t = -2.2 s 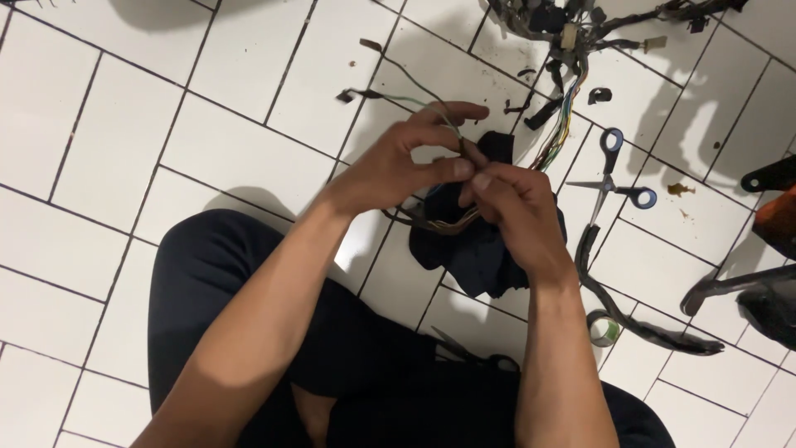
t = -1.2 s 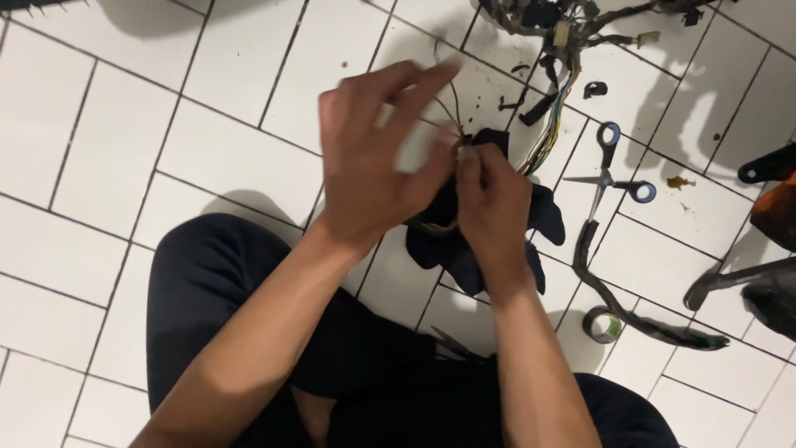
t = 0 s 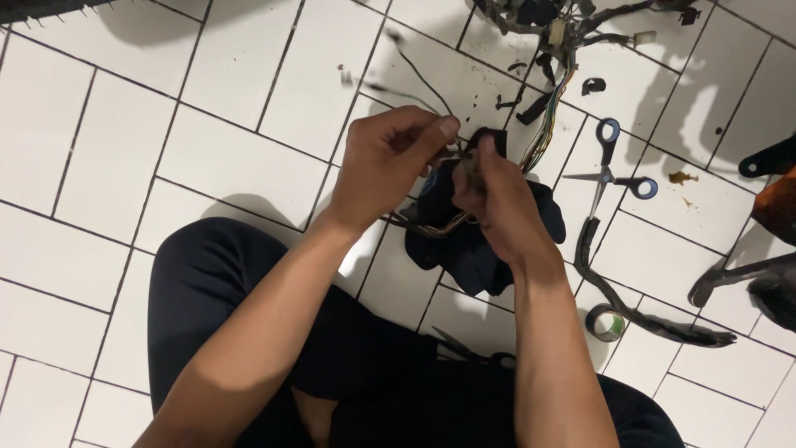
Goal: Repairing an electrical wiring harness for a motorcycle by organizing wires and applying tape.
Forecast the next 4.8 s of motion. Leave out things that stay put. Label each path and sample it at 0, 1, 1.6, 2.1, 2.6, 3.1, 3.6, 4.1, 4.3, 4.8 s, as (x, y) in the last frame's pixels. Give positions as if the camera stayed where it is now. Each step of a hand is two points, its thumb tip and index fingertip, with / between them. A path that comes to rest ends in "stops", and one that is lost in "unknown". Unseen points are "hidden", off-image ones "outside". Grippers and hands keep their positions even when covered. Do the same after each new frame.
strip of old black tape: hidden hidden hidden hidden hidden hidden hidden (406, 147) (393, 143) (393, 106)
left hand: (451, 128)/(450, 139) (403, 168)/(431, 134) (425, 191)/(444, 177) (451, 144)/(463, 153) (437, 125)/(450, 74) (449, 151)/(476, 117) (448, 140)/(449, 144) (411, 119)/(415, 128) (382, 91)/(394, 106) (397, 92)/(403, 76)
right hand: (487, 138)/(468, 188) (455, 162)/(449, 190) (450, 191)/(441, 216) (470, 148)/(465, 151) (443, 161)/(441, 149) (459, 159)/(448, 175) (453, 150)/(460, 161) (437, 155)/(445, 169) (435, 152)/(442, 164) (468, 138)/(471, 112)

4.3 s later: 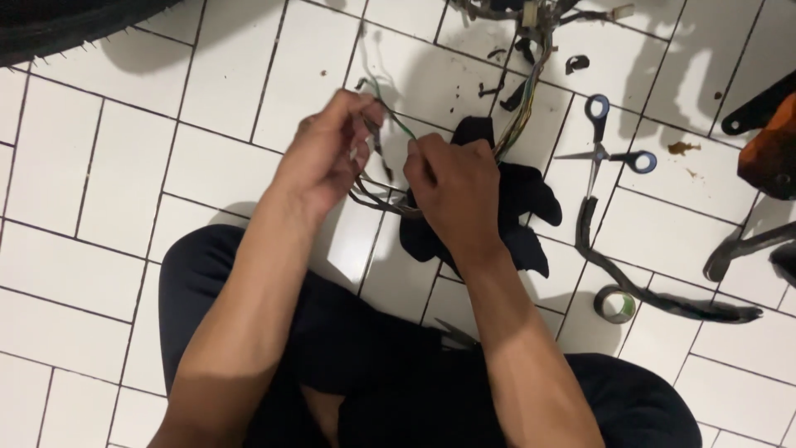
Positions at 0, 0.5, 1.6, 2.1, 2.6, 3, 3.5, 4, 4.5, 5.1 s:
motorcycle wiring harness: (510, 137) (525, 130) (517, 122) (538, 143) (538, 143) (511, 141) (514, 141) (536, 85) (536, 104) (539, 103)
large dark cloth: (510, 212) (510, 212) (510, 212) (510, 212) (510, 212) (510, 212) (510, 212) (496, 187) (476, 193) (437, 90)
strip of old black tape: (379, 147) (377, 112) (339, 58) (336, 45) (402, 195) (436, 138) (481, 62) stops
left hand: (356, 97)/(370, 111) (370, 97)/(378, 80) (374, 87)/(338, 27) (352, 85)/(330, 31) (376, 250)/(383, 237) (412, 264)/(417, 242) (406, 238)/(407, 208) (403, 107)/(408, 105) (384, 98)/(413, 95) (374, 74)/(410, 79)
right hand: (410, 150)/(419, 161) (441, 133)/(444, 107) (445, 146)/(437, 98) (439, 160)/(455, 121) (449, 269)/(440, 229) (460, 243)/(466, 221) (529, 73)/(542, 24) (499, 184)/(531, 147) (420, 182)/(423, 147) (422, 103)/(428, 65)

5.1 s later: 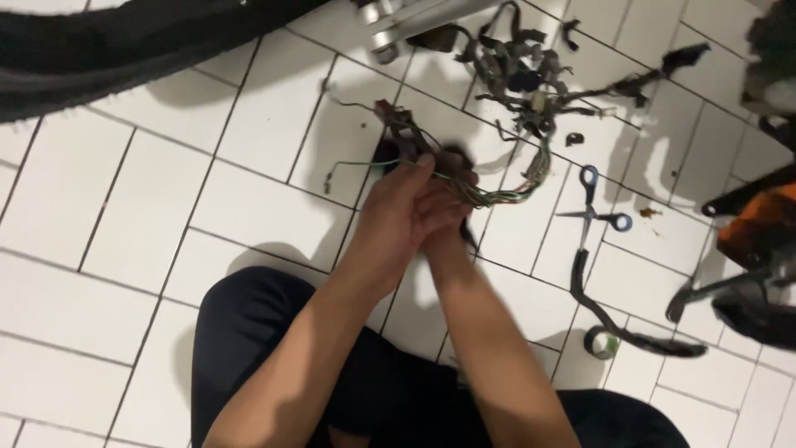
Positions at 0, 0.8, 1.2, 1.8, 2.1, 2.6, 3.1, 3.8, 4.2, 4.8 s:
motorcycle wiring harness: (522, 190) (503, 201) (482, 211) (512, 210) (509, 201) (478, 226) (506, 199) (506, 188) (496, 184) (502, 179)
large dark cloth: (429, 168) (377, 174) (377, 174) (377, 174) (377, 174) (377, 174) (377, 174) (442, 204) (433, 212) (464, 235)
left hand: (420, 162)/(444, 167) (443, 184)/(437, 182) (425, 196)/(422, 193) (442, 216)/(430, 194) (447, 221)/(429, 198) (442, 217)/(423, 199) (451, 207)/(422, 177) (413, 179)/(388, 164) (408, 181)/(384, 167) (397, 173)/(378, 164)
right hand: (411, 176)/(420, 147) (580, 314)/(577, 296) (546, 304)/(541, 295) (453, 216)/(446, 203) (454, 210)/(441, 204) (526, 130)/(527, 125) (517, 208)/(528, 198) (529, 273)/(532, 247) (579, 280)/(586, 276) (634, 271)/(601, 257)

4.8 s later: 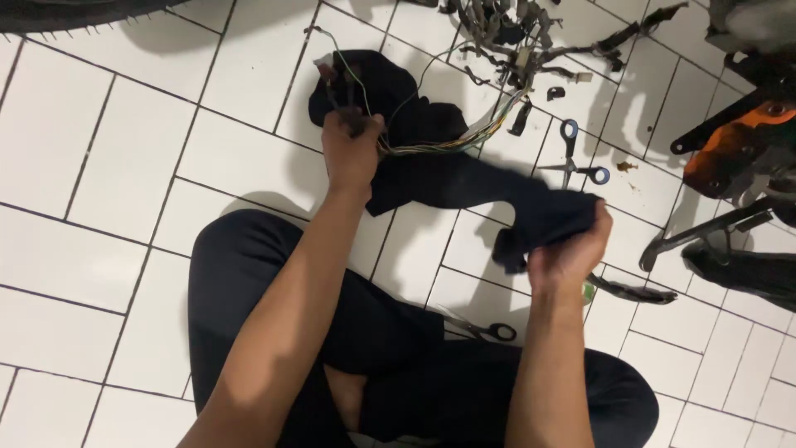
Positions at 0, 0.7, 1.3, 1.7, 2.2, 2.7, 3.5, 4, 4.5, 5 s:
motorcycle wiring harness: (485, 132) (496, 150) (486, 140) (526, 153) (520, 161) (453, 103) (495, 159) (487, 167) stops
large dark cloth: (442, 168) (404, 196) (458, 186) (376, 216) (336, 171) (403, 143) stops
left hand: (380, 118)/(363, 111) (420, 121)/(403, 107) (480, 180)/(465, 145) (462, 141)/(440, 113) (449, 131)/(435, 104) (382, 60)/(390, 53) (399, 119)/(413, 132) (390, 130)/(407, 140) (383, 127)/(395, 130) (383, 129)/(394, 133)
right hand: (605, 203)/(575, 192) (441, 135)/(442, 133) (506, 157)/(469, 140) (446, 206)/(442, 181) (395, 177)/(425, 145) outside (542, 401)/(535, 386) (527, 394)/(511, 372) (525, 382)/(518, 368) (549, 361)/(542, 365)

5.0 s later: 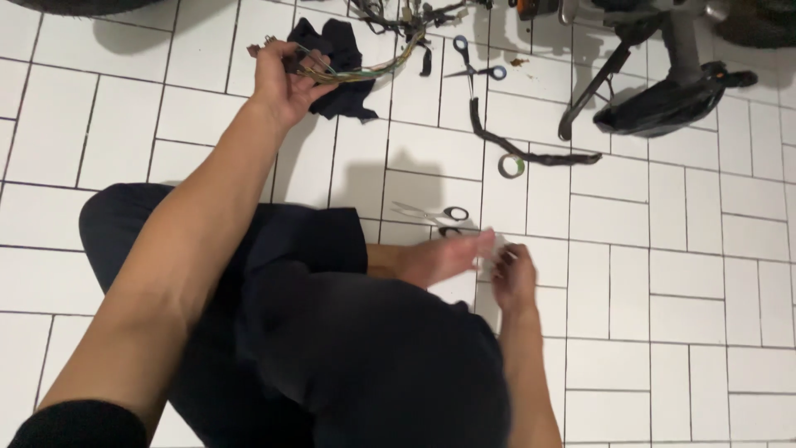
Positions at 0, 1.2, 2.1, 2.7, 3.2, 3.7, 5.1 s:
motorcycle wiring harness: (388, 67) (410, 38) (390, 52) (390, 21) (393, 12) (387, 42) (395, 50)
small dark cloth scrap: outside outside outside (371, 49) (390, 43) outside outside
left hand: (294, 48)/(309, 54) (355, 73)/(364, 72) (348, 66)/(352, 65) (352, 46)/(331, 43) (367, 58)/(354, 56) (359, 56)/(365, 64) (365, 71)/(366, 78)
right hand: (514, 248)/(509, 253) (372, 62)/(367, 66) outside (379, 55)/(379, 53) (394, 34)/(400, 31) outside outside

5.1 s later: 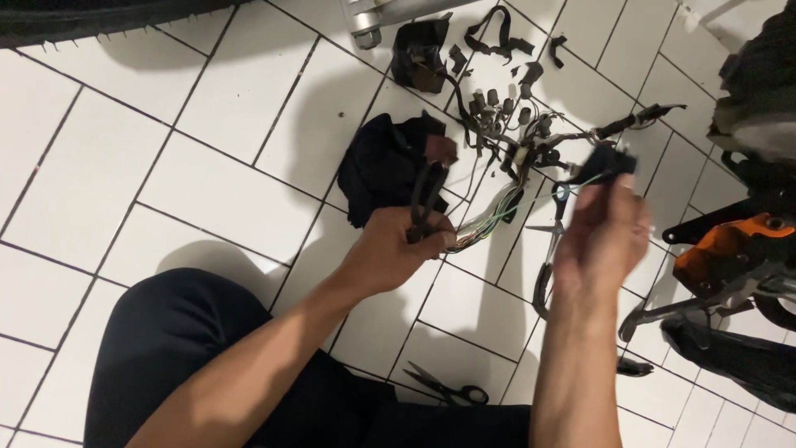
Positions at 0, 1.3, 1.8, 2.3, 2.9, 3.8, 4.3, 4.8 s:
motorcycle wiring harness: (495, 219) (503, 196) (502, 199) (480, 218) (494, 207) (495, 214) (491, 212) (482, 231)
small dark cloth scrap: (604, 167) (481, 205) (469, 215) (490, 195) (567, 168) (587, 220) (600, 213) (501, 210)
left hand: (452, 239)/(447, 242) (465, 243)/(462, 235) (455, 223)/(441, 233) (458, 229)/(445, 247) (459, 242)/(454, 250) (431, 201)/(443, 214) (429, 200)/(440, 214) (450, 208)/(465, 214)
right hand: (622, 179)/(622, 206) (495, 218)/(516, 207) (509, 228)/(495, 231) (509, 198)/(530, 203) (587, 180)/(592, 204) (597, 229)/(630, 205) (564, 214)/(597, 182) (496, 218)/(494, 234)

